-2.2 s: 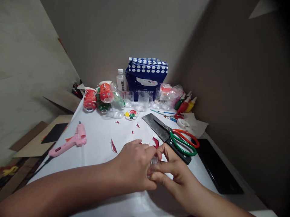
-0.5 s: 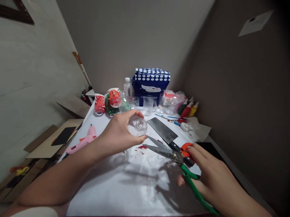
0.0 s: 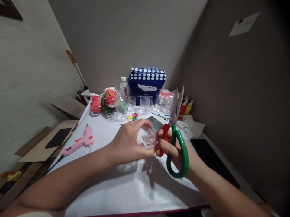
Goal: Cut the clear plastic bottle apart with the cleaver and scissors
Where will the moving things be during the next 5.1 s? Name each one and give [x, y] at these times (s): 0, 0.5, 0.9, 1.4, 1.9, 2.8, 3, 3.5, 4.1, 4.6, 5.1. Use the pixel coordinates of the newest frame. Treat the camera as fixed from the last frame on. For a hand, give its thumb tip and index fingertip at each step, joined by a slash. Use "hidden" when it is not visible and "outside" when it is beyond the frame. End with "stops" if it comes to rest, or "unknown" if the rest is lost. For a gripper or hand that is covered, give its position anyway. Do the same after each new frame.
red and green handled scissors: [174, 134] [174, 133] [171, 134] [167, 133] [170, 133] stops
small clear bottle neck piece: [147, 137] [150, 144] [149, 141] [147, 138] [150, 143] [149, 147] [152, 152] [157, 162] [149, 143] [147, 140] [144, 137]
left hand: [154, 146]/[152, 129] [154, 150]/[157, 136] [153, 144]/[155, 134] [149, 139]/[151, 129] [152, 149]/[161, 130] [149, 151]/[151, 140] [155, 156]/[153, 144] [161, 162]/[159, 152] [155, 143]/[155, 133] [149, 138]/[151, 132] [144, 148]/[152, 131]
right hand: [160, 141]/[160, 136] [157, 143]/[158, 136] [161, 138]/[165, 140] [167, 134]/[168, 133] [154, 147]/[149, 147] [150, 152]/[148, 164] [152, 157]/[154, 171] [158, 170]/[157, 180] [148, 146]/[144, 158] [145, 140]/[140, 148] [153, 134]/[145, 142]

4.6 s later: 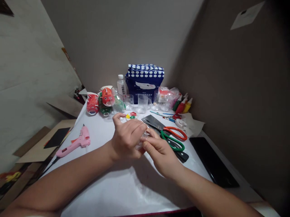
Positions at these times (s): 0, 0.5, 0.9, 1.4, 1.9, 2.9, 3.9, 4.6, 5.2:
small clear bottle neck piece: [143, 140] [140, 138] [143, 148] [148, 161] [144, 155] [138, 119] [135, 115] [135, 111] [134, 112]
left hand: [146, 139]/[147, 132] [141, 149]/[149, 131] [143, 145]/[150, 139] [142, 153]/[140, 162] [140, 145]/[132, 152] [137, 120]/[135, 128] [132, 113]/[130, 120] [134, 114]/[132, 117] [132, 115]/[132, 119]
right hand: [141, 141]/[136, 149] [149, 134]/[141, 142] [152, 138]/[145, 149] [150, 144]/[148, 162] [155, 142]/[149, 139] [144, 121]/[138, 116] [138, 114]/[135, 113] [140, 110]/[136, 109] [138, 111]/[135, 111]

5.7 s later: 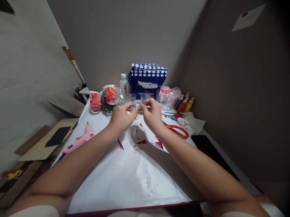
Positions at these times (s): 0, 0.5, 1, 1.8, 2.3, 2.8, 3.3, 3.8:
small clear bottle neck piece: [138, 108] [139, 108] [142, 111] [156, 119] [156, 128] [155, 126] [155, 128] [155, 131]
left hand: [137, 108]/[136, 109] [136, 109]/[135, 109] [135, 110]/[136, 110] [144, 126]/[146, 124] [152, 130]/[149, 131] [152, 133]/[153, 136] [154, 130]/[156, 135] [154, 133]/[156, 136]
right hand: [142, 104]/[141, 105] [145, 107]/[141, 106] [143, 119]/[144, 103] [166, 125]/[161, 124] [166, 135]/[157, 135] [163, 133]/[163, 135] [162, 139]/[170, 133] [161, 133]/[161, 131]

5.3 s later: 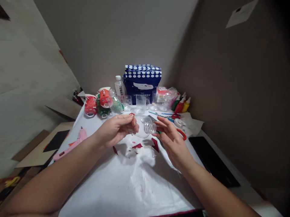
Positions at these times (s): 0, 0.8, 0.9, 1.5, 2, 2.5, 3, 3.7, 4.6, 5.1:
red and green handled scissors: [173, 133] [173, 133] [173, 133] [173, 133] [173, 133] [173, 133] [173, 133] [166, 135] [170, 143] [173, 149]
small clear bottle neck piece: [146, 126] [133, 149] [140, 139] [131, 129] stops
large clear plastic bottle: [116, 104] [116, 104] [116, 104] [116, 104] [116, 104] [115, 103] [131, 106] [121, 95] [123, 96] [129, 101]
left hand: [137, 118]/[135, 126] [141, 128]/[138, 134] [137, 127]/[133, 132] [129, 130]/[122, 133] [117, 123]/[111, 125] [114, 123]/[110, 121] [128, 138]/[126, 124] [126, 106]/[125, 113] [128, 108]/[126, 106] [114, 99]/[127, 104]
right hand: [159, 133]/[158, 119] [144, 147]/[147, 150] [148, 139]/[151, 143] [136, 129]/[136, 131] [133, 116]/[135, 109] [107, 111]/[113, 97] [125, 113]/[128, 102] [168, 134]/[169, 129] unknown

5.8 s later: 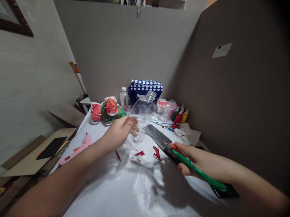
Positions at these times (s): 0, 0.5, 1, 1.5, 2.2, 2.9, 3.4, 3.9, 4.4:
red and green handled scissors: [179, 156] [175, 156] [171, 158] [170, 158] [167, 160] [166, 157] [167, 160] [166, 159] [165, 155]
large clear plastic bottle: [140, 116] [142, 113] [145, 114] [148, 113] [150, 112] [146, 107] [149, 112] [153, 112] [153, 114]
left hand: [137, 117]/[138, 124] [137, 118]/[135, 126] [140, 119]/[135, 125] [140, 142]/[138, 130] [139, 140]/[137, 130] [140, 138]/[136, 131] [139, 140]/[135, 134] [141, 133]/[137, 129] [142, 136]/[140, 134]
right hand: [177, 169]/[172, 157] [171, 166]/[173, 160] [162, 166]/[174, 165] [163, 168]/[168, 168] [167, 176]/[164, 164] [162, 169]/[164, 162] [157, 167]/[169, 166] [159, 166]/[167, 164] [159, 162]/[162, 160]

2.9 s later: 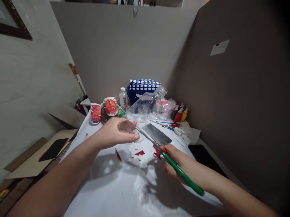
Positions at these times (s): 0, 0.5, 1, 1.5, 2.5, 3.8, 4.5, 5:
large clear plastic bottle: [144, 107] [147, 111] [151, 112] [151, 113] [154, 115] [155, 115] [161, 121] [161, 123]
left hand: [139, 137]/[135, 131] [138, 139]/[134, 134] [139, 132]/[136, 129] [140, 136]/[139, 133] [142, 135]/[138, 134] [145, 142]/[142, 138] [148, 146]/[145, 141] [147, 146]/[145, 142]
right hand: [161, 168]/[163, 161] [157, 166]/[169, 165] [158, 165]/[166, 163] [158, 161]/[162, 159] [156, 161]/[167, 162] [155, 159]/[168, 158] [159, 164]/[162, 154] [155, 158]/[168, 159]

